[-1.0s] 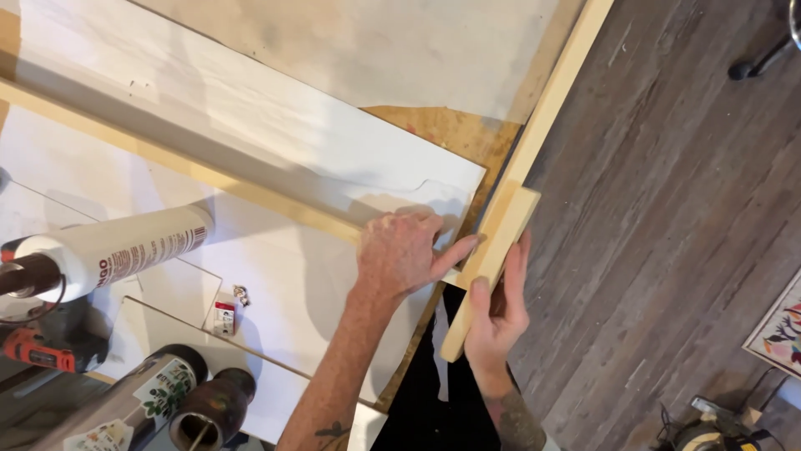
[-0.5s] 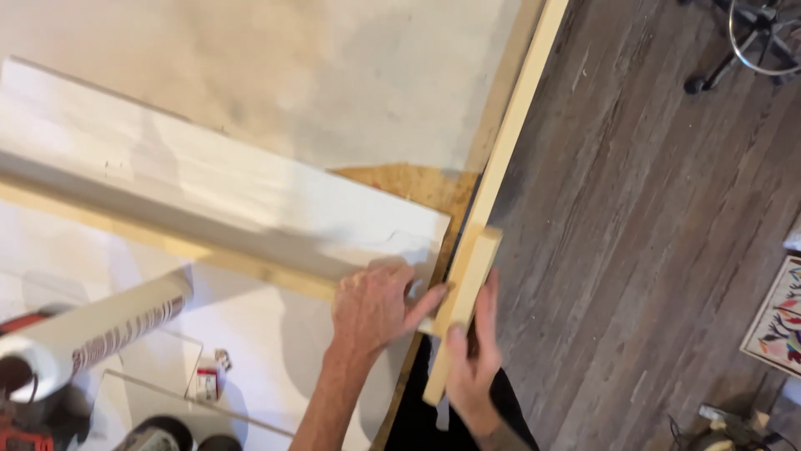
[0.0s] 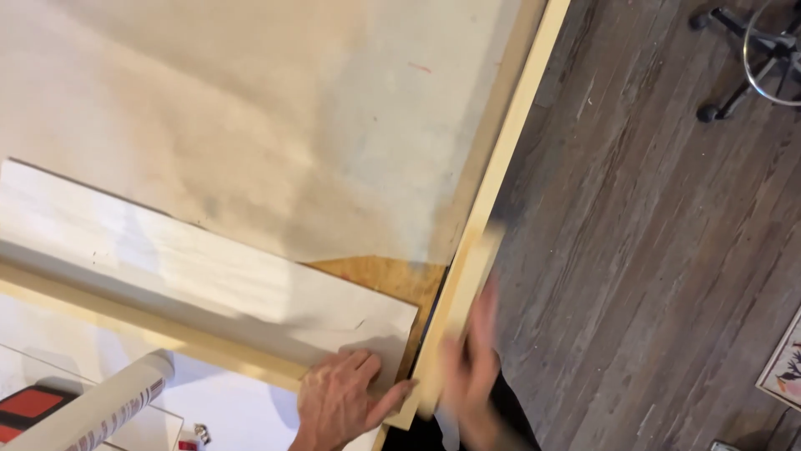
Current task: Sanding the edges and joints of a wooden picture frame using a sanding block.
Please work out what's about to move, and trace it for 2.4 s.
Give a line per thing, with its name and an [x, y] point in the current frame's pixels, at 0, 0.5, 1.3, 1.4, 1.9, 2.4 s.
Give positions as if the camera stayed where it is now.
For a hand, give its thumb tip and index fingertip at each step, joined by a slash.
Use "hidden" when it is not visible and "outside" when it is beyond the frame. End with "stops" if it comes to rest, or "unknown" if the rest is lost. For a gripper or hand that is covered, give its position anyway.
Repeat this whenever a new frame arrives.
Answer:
long wooden sanding block: [458, 318] [474, 242] [490, 202] [568, 54] [613, 245] [621, 300]
left hand: [409, 385]/[371, 384] [411, 388]/[377, 374] [400, 389]/[370, 372] [403, 386]/[372, 370] [441, 389]/[389, 385] [445, 372]/[395, 356]
right hand: [462, 309]/[494, 262] [490, 257]/[503, 209] [539, 183]/[526, 149] [589, 46]/[586, 16] [614, 229]/[615, 210] [614, 289]/[613, 274]

